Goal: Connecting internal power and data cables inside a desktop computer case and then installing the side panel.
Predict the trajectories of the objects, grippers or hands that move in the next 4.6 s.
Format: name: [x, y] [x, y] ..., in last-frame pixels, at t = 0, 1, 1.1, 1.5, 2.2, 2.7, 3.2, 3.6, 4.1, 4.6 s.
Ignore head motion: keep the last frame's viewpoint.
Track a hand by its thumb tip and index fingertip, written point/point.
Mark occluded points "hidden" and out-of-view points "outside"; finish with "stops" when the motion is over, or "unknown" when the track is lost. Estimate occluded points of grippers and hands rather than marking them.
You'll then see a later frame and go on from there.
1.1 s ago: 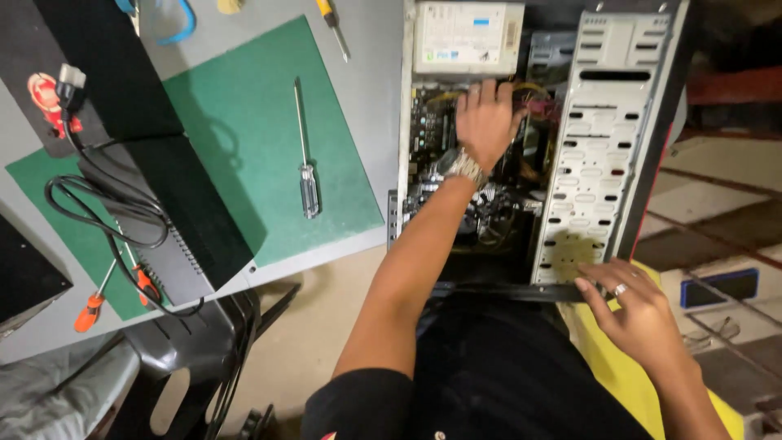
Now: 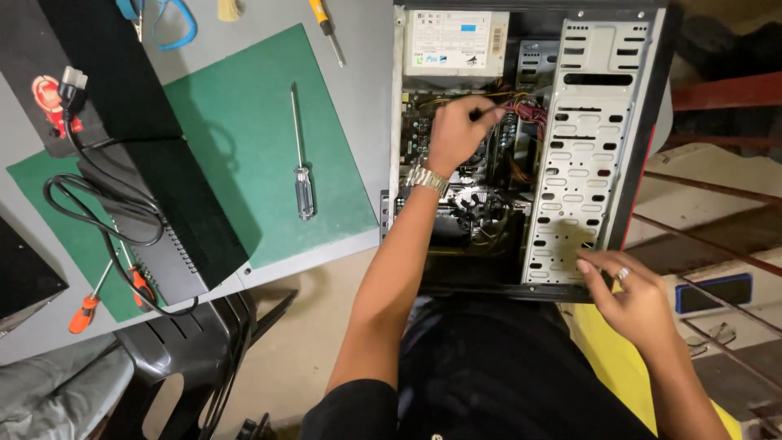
red, yellow and black power cable: [519, 111] [512, 143] [516, 143] [513, 148] [512, 151] [513, 157] [510, 169] [515, 158] stops
left hand: [501, 114]/[496, 109] [502, 168]/[496, 148] [501, 170]/[498, 158] [491, 178]/[488, 173] [492, 178]/[486, 176] [495, 180]/[489, 184] [494, 193]/[490, 189] [497, 190]/[492, 186] [499, 170]/[479, 173] [401, 225]/[386, 201]
right hand: [583, 269]/[579, 258] [499, 207]/[504, 191] [500, 207]/[505, 191] [505, 200]/[510, 186] [504, 194]/[509, 182] [500, 189]/[506, 177] [500, 182]/[504, 178] [511, 196]/[513, 205] [499, 201]/[500, 179] [622, 204]/[624, 194]

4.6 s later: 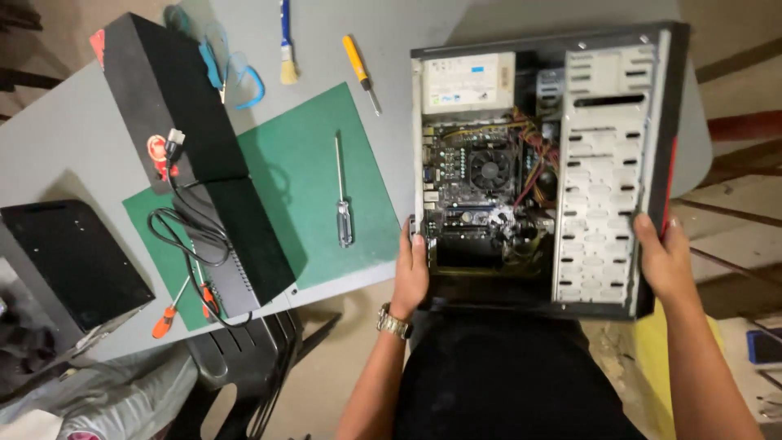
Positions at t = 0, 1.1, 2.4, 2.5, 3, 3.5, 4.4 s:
black side panel with clear window: hidden outside [506, 227] [505, 214] [513, 204] [524, 193] [542, 191]
left hand: [417, 237]/[406, 218] outside [405, 291]/[394, 251] [413, 271]/[390, 236] [427, 237]/[412, 205] [438, 229]/[414, 194] [436, 156]/[420, 127]
right hand: [642, 215]/[648, 206] outside [570, 337]/[596, 287] [598, 320]/[639, 273] [619, 244]/[681, 202] [643, 232]/[673, 202] [656, 184]/[691, 147]

